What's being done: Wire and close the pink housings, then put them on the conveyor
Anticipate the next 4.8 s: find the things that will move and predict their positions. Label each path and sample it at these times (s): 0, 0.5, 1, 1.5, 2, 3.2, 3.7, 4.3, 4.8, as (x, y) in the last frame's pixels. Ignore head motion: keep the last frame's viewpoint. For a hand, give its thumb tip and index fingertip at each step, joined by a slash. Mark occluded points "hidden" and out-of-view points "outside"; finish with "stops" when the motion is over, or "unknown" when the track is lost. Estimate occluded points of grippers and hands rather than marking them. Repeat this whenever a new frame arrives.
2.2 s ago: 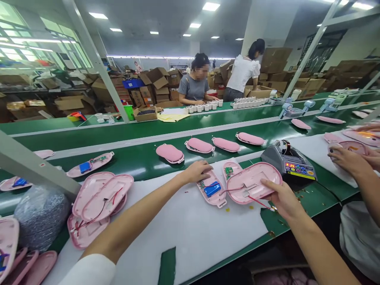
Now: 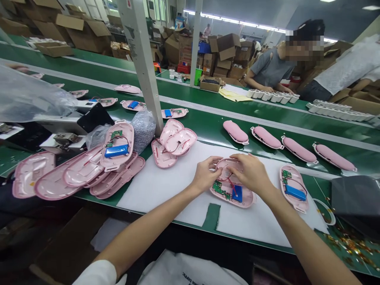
pink lid with wires: (229, 169) (233, 166) (223, 161) (224, 168) (226, 169) (213, 123) (226, 129) stops
pink base with battery: (233, 193) (233, 193) (233, 193) (233, 193) (233, 193) (212, 128) (235, 135) stops
pink base with battery: (173, 113) (173, 113) (173, 113) (173, 113) (173, 113) hidden hidden (206, 212) (209, 211)
pink lid with wires: (180, 141) (180, 141) (180, 141) (180, 141) (180, 141) (180, 141) (180, 141) (180, 141) (190, 158)
left hand: (222, 170)/(223, 160) (229, 161)/(222, 159) (217, 155)/(215, 153) (221, 168)/(222, 161) (216, 171)/(220, 165) unknown
right hand: (233, 167)/(233, 161) (277, 163)/(276, 159) outside/(378, 212) (235, 164)/(233, 169) (224, 165)/(230, 159) (209, 131)/(219, 122) outside (205, 144)/(197, 134) (195, 151)/(190, 148)

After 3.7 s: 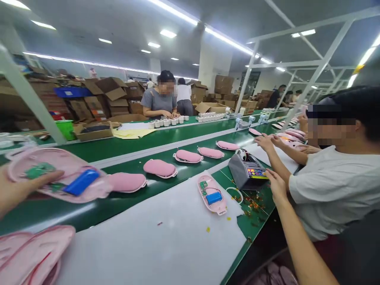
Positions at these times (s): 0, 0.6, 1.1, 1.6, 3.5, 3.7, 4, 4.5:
pink lid with wires: (39, 255) (39, 255) outside (177, 246) hidden outside (129, 283) (137, 275)
right hand: (268, 168)/(270, 170) (71, 275)/(41, 272) (75, 281)/outside (170, 237)/(167, 240) (256, 181)/(255, 182) (251, 192)/(252, 193) outside outside

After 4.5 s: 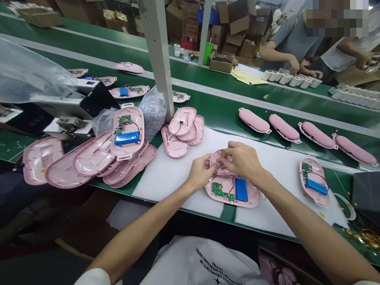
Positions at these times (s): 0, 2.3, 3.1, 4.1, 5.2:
pink lid with wires: (224, 162) (258, 122) stops
pink base with battery: (179, 97) (220, 183) (234, 182) (246, 193) (246, 193)
pink lid with wires: (182, 120) (182, 120) (272, 173) (251, 169) (245, 170)
left hand: (220, 164)/(221, 161) (202, 182)/(210, 178) (229, 170)/(230, 173) (239, 177)/(243, 179) (234, 167)/(230, 157)
right hand: (221, 157)/(228, 157) (223, 116)/(216, 109) (305, 186)/(303, 175) (270, 167)/(261, 162) (261, 163)/(255, 159)

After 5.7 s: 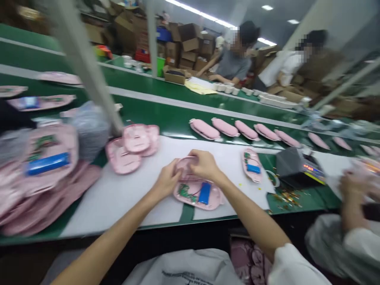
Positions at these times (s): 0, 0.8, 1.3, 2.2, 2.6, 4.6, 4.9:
pink lid with wires: (189, 167) (196, 159) (189, 169) (188, 170) (187, 176) (196, 121) (196, 121)
pink lid with wires: (137, 138) (137, 138) (137, 138) (137, 138) (137, 138) (206, 150) (239, 151)
left hand: (186, 169)/(187, 165) (187, 161)/(181, 160) (184, 171)/(186, 165) (178, 176)/(181, 167) (181, 174)/(182, 171) (205, 140)/(200, 142) (239, 142)/(229, 149)
right hand: (190, 166)/(186, 161) (305, 176)/(303, 175) (189, 164)/(190, 169) (187, 163)/(190, 159) (192, 167)/(191, 168) (324, 167)/(320, 169) (309, 159)/(318, 153)

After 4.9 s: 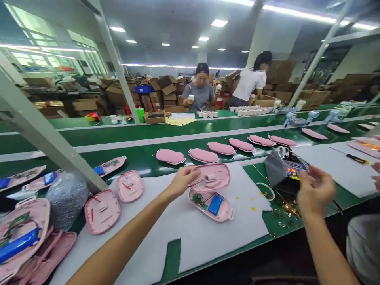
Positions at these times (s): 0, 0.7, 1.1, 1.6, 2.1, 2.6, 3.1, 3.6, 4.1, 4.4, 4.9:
pink base with battery: (211, 204) (205, 213) (195, 218) (195, 218) (195, 218) (195, 218) (195, 218) (195, 218) (195, 218) (195, 218) (174, 183)
pink lid with wires: (209, 177) (231, 200) (197, 199) (194, 194) (188, 196) (190, 189) (191, 196) (192, 197) (198, 198) (194, 205) (177, 177)
left hand: (204, 169)/(201, 177) (193, 198)/(200, 196) (171, 203)/(178, 199) (179, 198)/(172, 192) (182, 194)/(182, 193) (182, 188)/(177, 189) (182, 197)/(184, 191) (181, 201)/(185, 189) (181, 199)/(185, 194) (181, 210)/(187, 206) (134, 199)/(137, 189)
right hand: (281, 164)/(289, 155) (229, 190)/(228, 193) (197, 189)/(195, 193) (188, 188)/(190, 190) (198, 185)/(196, 179) (292, 174)/(291, 177) (195, 189)/(196, 193) (185, 194)/(189, 195) (193, 187)/(193, 188) (195, 203)/(194, 203) (174, 190)/(179, 168)

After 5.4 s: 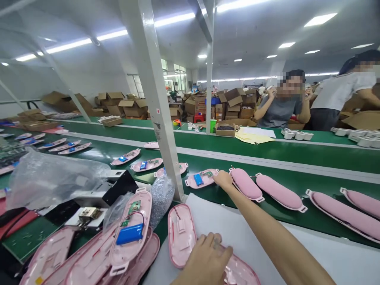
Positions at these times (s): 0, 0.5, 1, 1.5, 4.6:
pink base with battery: (256, 198) (252, 183) stops
pink lid with wires: (256, 190) (252, 175) stops
pink lid with wires: (235, 269) (221, 264) (289, 280) outside (277, 247)
pink base with battery: (202, 178) outside outside outside outside
left hand: (224, 282)/(230, 251) (213, 260)/(210, 249) (267, 257)/(264, 243) (274, 270)/(282, 271) (279, 249)/(261, 234)
right hand: (213, 176)/(219, 178) (267, 226)/(263, 229) (318, 281)/(296, 257) outside unknown

